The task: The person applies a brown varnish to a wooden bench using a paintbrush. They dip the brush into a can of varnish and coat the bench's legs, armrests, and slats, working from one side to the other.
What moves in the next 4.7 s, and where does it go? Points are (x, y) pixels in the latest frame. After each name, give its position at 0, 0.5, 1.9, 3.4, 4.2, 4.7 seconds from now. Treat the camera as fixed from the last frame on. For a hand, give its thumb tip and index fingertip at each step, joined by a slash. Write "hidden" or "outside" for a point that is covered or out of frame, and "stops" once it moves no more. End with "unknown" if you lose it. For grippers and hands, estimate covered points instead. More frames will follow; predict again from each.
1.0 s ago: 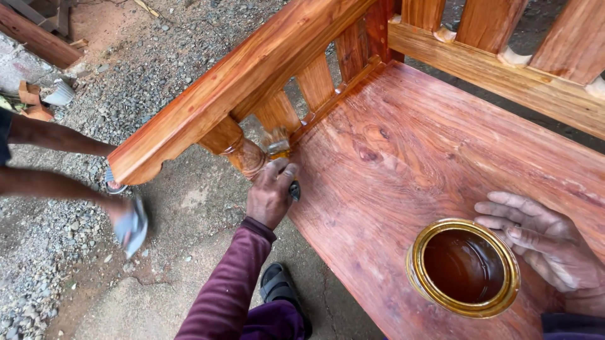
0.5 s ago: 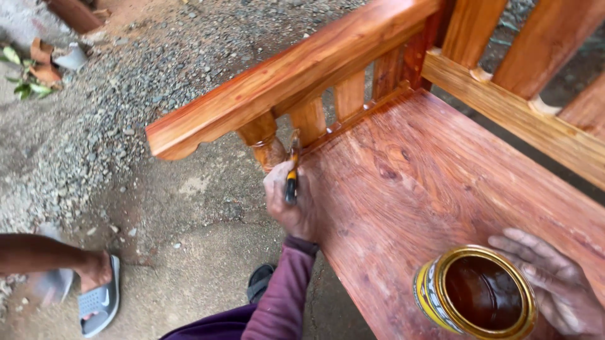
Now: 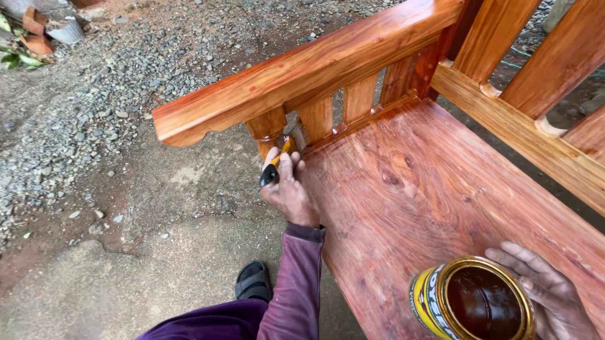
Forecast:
paintbrush with orange and black handle: (279, 158) (291, 153) (334, 114) (357, 134) (381, 103) (386, 101)
left hand: (282, 158)/(274, 149) (298, 153)/(291, 148) (337, 119)/(322, 121) (349, 136)/(348, 135) (376, 108)/(370, 101) (379, 104)/(373, 99)
right hand: (523, 278)/(507, 249) (520, 276)/(506, 247) (518, 289)/(504, 255) (520, 294)/(504, 259) (517, 297)/(502, 263) (520, 300)/(505, 265)

